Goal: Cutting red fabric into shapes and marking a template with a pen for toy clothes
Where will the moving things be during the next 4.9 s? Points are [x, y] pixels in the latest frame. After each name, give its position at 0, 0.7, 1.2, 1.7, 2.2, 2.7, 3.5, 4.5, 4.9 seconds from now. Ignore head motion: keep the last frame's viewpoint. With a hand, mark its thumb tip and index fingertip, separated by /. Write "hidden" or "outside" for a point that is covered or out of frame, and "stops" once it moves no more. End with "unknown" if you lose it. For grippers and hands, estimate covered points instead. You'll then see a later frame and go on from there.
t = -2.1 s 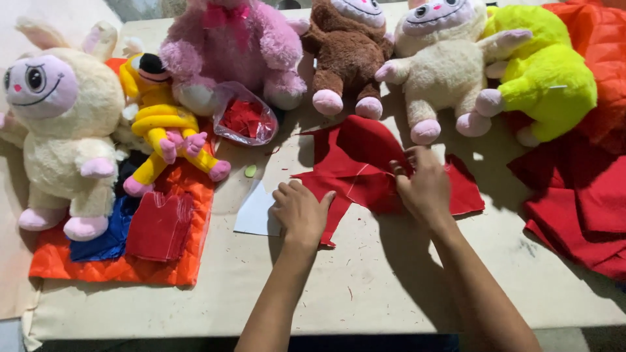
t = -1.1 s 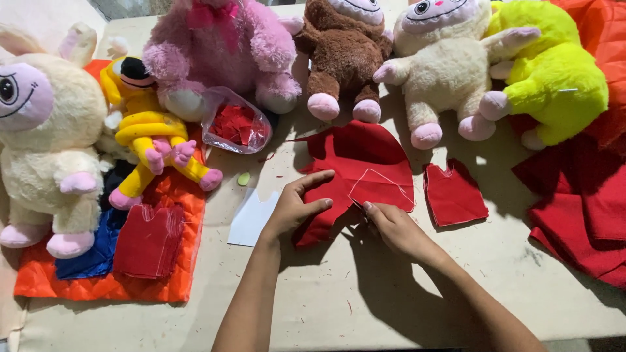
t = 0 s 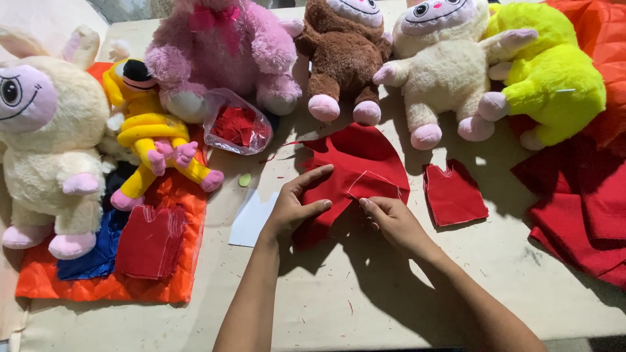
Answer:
large red fabric scrap with white markings: [352, 174] [351, 175] [335, 182] [333, 184] [346, 204] [344, 206] [354, 223] [327, 196] [329, 191]
small black thread snips: [356, 199] [359, 197] [391, 184] [383, 184] [415, 176] [403, 185] [406, 161] [381, 167] [378, 209]
left hand: [333, 206]/[330, 167] [332, 207]/[329, 165] [295, 197]/[307, 149] [304, 199]/[306, 148] [313, 171]/[311, 157] [318, 175]/[321, 163] [316, 211]/[333, 207] [367, 233]/[347, 163] [368, 236]/[346, 163]
right hand: [367, 202]/[363, 219] [366, 193]/[362, 214] [370, 192]/[390, 167] [358, 206]/[366, 167] [393, 197]/[388, 161] [381, 210]/[374, 175] [387, 175]/[378, 166] [384, 176]/[385, 164] [390, 216]/[385, 213]

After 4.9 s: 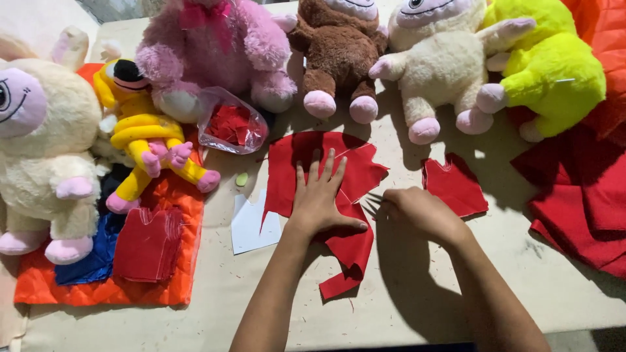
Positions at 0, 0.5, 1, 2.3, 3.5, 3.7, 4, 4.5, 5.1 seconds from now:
large red fabric scrap with white markings: [328, 188] [328, 187] [328, 187] [354, 180] [328, 172] [328, 172] [335, 174] [335, 174] [341, 174]
small black thread snips: [378, 204] [356, 205] hidden [379, 183] [360, 186] [362, 183] [365, 182] stops
left hand: [367, 232]/[344, 159] [352, 226]/[343, 160] [348, 218]/[337, 154] [341, 166]/[344, 174] [362, 177]/[353, 177] [372, 176]/[358, 176] [375, 174]/[365, 175] [370, 169]/[365, 183] [373, 175]/[366, 192]
right hand: [390, 211]/[385, 209] [357, 203]/[365, 221] [355, 197]/[357, 208] [351, 193]/[351, 193] [368, 180]/[352, 190] [371, 180]/[356, 185] [371, 180]/[357, 187] [371, 178]/[357, 186] [374, 179]/[362, 181]

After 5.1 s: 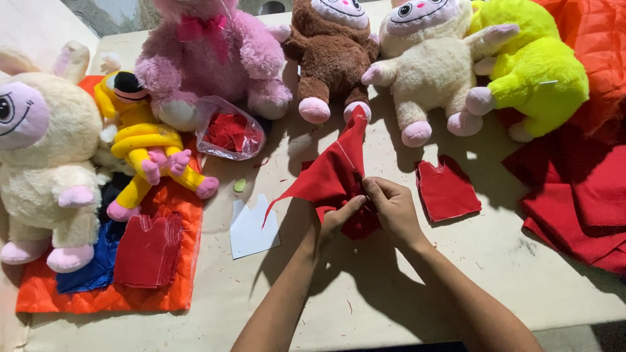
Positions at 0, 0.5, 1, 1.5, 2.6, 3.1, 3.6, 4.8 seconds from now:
large red fabric scrap with white markings: [336, 178] [340, 178] [344, 179] [348, 178] [341, 179] [355, 180] stops
small black thread snips: [363, 183] [368, 184] [370, 183] [371, 183] [383, 181] [376, 177] [369, 178] [369, 174]
left hand: [367, 178]/[361, 196] [378, 197]/[366, 205] [381, 199]/[365, 205] [384, 200]/[365, 204] [366, 203]/[349, 204] [367, 199]/[352, 202] [321, 196]/[318, 199] [375, 200]/[367, 203]
right hand: [369, 182]/[358, 185] [370, 179]/[360, 186] [374, 177]/[366, 190] [374, 176]/[372, 197] [389, 170]/[382, 193] [380, 170]/[377, 190] [377, 174]/[370, 187] [375, 171]/[367, 183]

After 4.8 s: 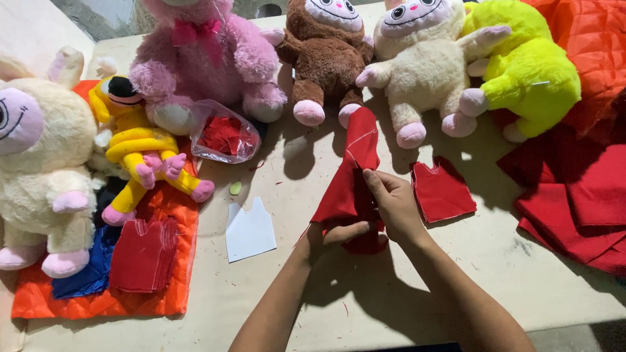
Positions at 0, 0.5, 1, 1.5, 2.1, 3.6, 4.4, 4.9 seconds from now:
large red fabric scrap with white markings: [350, 184] [346, 184] [341, 196] [332, 183] [336, 196] [331, 186] [336, 188] [335, 190]
small black thread snips: [364, 176] [365, 178] [394, 161] [402, 155] hidden [349, 189] stops
left hand: [368, 202]/[361, 205] [369, 201]/[361, 208] [305, 199]/[316, 186] [337, 208]/[342, 197] [317, 180]/[318, 180] [340, 189]/[334, 194] [343, 190]/[337, 181] [351, 186]/[340, 170]
right hand: [370, 173]/[361, 185] [370, 173]/[363, 189] [375, 166]/[382, 171] [383, 173]/[398, 174] [394, 162]/[390, 173] [354, 182]/[342, 187] [357, 179]/[346, 188] [358, 178]/[345, 185]

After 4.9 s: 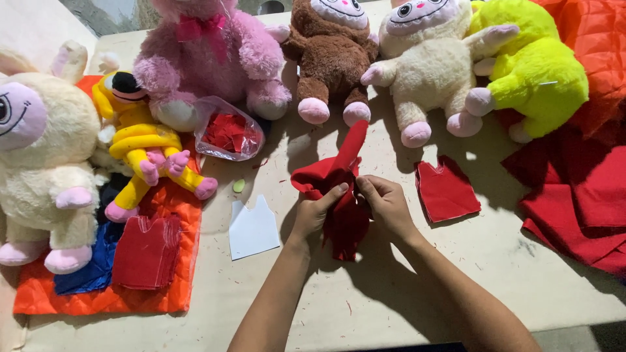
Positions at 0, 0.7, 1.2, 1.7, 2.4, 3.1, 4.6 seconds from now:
large red fabric scrap with white markings: [339, 188] [341, 186] [341, 188] [334, 192] [387, 222] [359, 216] [347, 206]
small black thread snips: [357, 187] [361, 180] [357, 184] [374, 168] [406, 163] [402, 164] [379, 171]
left hand: [356, 184]/[345, 168] [362, 195]/[347, 178] [352, 194]/[341, 180] [319, 177]/[318, 179] [295, 199]/[355, 233] [342, 207]/[348, 193] [324, 178]/[332, 160]
right hand: [362, 176]/[349, 183] [366, 176]/[355, 185] [364, 176]/[354, 182] [365, 174]/[361, 173] [372, 187]/[374, 184] [376, 170]/[385, 147] [357, 180]/[360, 160]

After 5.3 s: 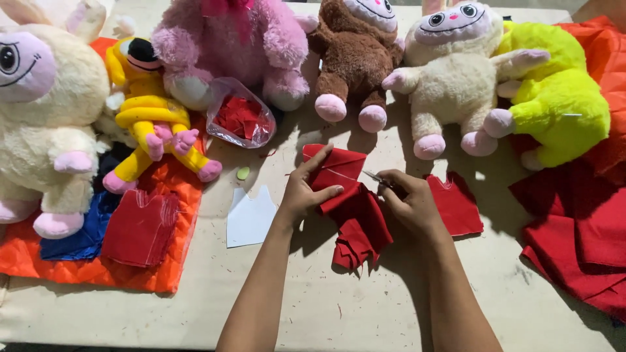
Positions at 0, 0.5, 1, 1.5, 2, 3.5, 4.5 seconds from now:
small black thread snips: [379, 180] [367, 186] [372, 186] [365, 184] [362, 183] [353, 181] [367, 186]
left hand: [345, 192]/[332, 145] [344, 192]/[346, 158] [348, 186]/[343, 159] [353, 197]/[346, 158] [353, 197]/[345, 157] [355, 203]/[348, 158] [336, 184]/[331, 151]
right hand: [381, 188]/[375, 177] [375, 183]/[367, 188] [377, 179]/[373, 193] [370, 179]/[365, 190] [369, 181]/[367, 191] [360, 180]/[357, 198] [377, 183]/[372, 199]

